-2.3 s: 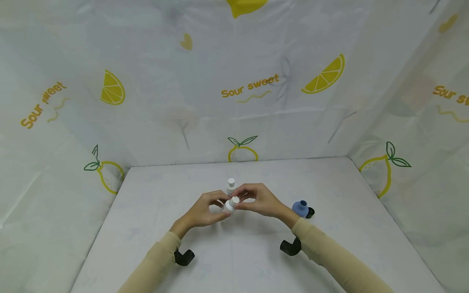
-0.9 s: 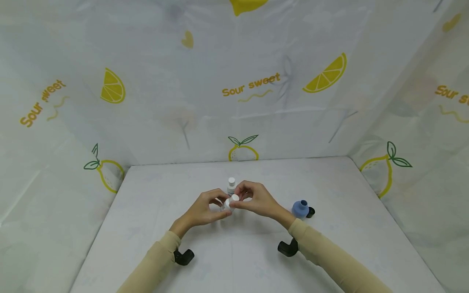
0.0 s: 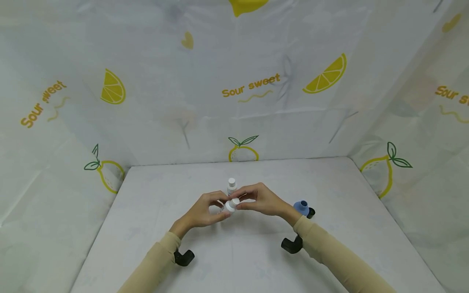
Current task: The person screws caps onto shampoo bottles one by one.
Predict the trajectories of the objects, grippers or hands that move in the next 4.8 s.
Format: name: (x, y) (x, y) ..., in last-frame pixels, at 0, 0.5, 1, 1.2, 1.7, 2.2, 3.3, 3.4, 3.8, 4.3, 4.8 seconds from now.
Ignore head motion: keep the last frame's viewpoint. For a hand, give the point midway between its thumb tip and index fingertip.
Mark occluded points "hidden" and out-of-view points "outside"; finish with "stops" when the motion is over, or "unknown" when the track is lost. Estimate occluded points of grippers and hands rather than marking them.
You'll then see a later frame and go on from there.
left hand: (237, 210) (237, 209) (237, 209) (237, 209) (236, 209) (236, 209) (238, 214) (238, 212) (245, 207) (291, 218) (301, 215)
right hand: (239, 205) (237, 205) (237, 203) (237, 203) (236, 202) (236, 202) (263, 198) (269, 196) (298, 189) (325, 187) (329, 199)

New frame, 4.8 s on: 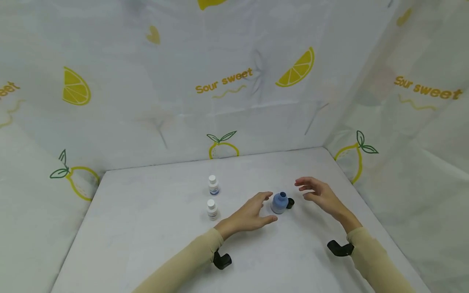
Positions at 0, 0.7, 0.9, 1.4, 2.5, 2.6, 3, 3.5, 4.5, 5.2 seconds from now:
blue shampoo bottle: (279, 203) (280, 202) (280, 201) (280, 201) (274, 199) (273, 199) (272, 199) (268, 198) (264, 199) (264, 201)
black bottle cap: (290, 203) (290, 203) (290, 203) (290, 203) (289, 204) (289, 203) (284, 192) (282, 189) (273, 189) (271, 192)
right hand: (306, 189) (301, 200) (299, 201) (297, 203) (296, 205) (295, 204) (289, 194) (288, 191) (280, 191) (276, 194)

